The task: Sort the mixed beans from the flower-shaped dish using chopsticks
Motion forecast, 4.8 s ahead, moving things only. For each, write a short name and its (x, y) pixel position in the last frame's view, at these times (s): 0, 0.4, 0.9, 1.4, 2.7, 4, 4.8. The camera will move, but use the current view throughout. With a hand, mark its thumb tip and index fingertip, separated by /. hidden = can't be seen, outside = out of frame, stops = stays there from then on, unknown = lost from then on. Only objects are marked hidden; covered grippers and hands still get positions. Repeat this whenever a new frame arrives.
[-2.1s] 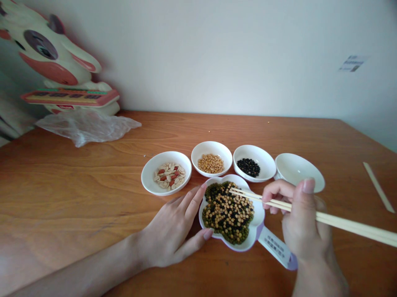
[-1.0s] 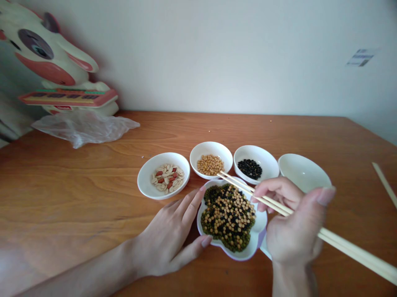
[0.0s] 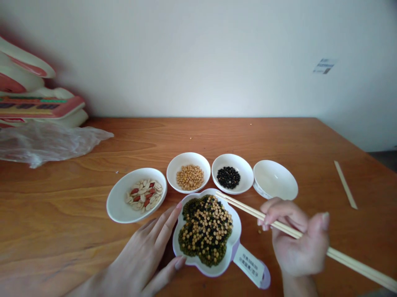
pair of wooden chopsticks: (304, 238) (281, 278) (263, 294) outside (276, 295) (259, 292) (260, 279)
right hand: (334, 216)/(269, 229) (315, 267)/(260, 270) (287, 290)/(245, 279) (277, 290)/(240, 281) (300, 272)/(247, 271) (258, 254)/(228, 257) (253, 241)/(225, 249)

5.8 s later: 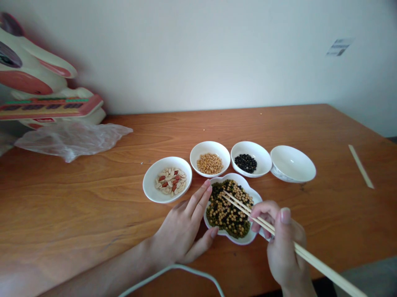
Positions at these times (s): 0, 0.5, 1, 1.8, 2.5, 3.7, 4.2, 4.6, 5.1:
pair of wooden chopsticks: (290, 243) (288, 245) (288, 247) (283, 243) (288, 245) (303, 232) (293, 215) (288, 213) (284, 212)
right hand: (282, 211)/(250, 221) (283, 212)/(251, 225) (281, 216)/(249, 226) (274, 214)/(247, 222) (285, 212)/(250, 223) (322, 207)/(263, 213) (315, 191)/(262, 198) (304, 188)/(259, 197) (293, 185)/(255, 193)

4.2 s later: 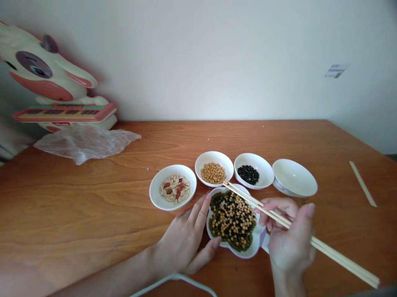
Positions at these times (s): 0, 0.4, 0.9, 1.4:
pair of wooden chopsticks: (296, 229) (291, 227) (287, 226) (290, 228)
right hand: (316, 206)/(265, 211) (305, 203)/(262, 209) (296, 200)/(259, 206) (298, 201)/(260, 208)

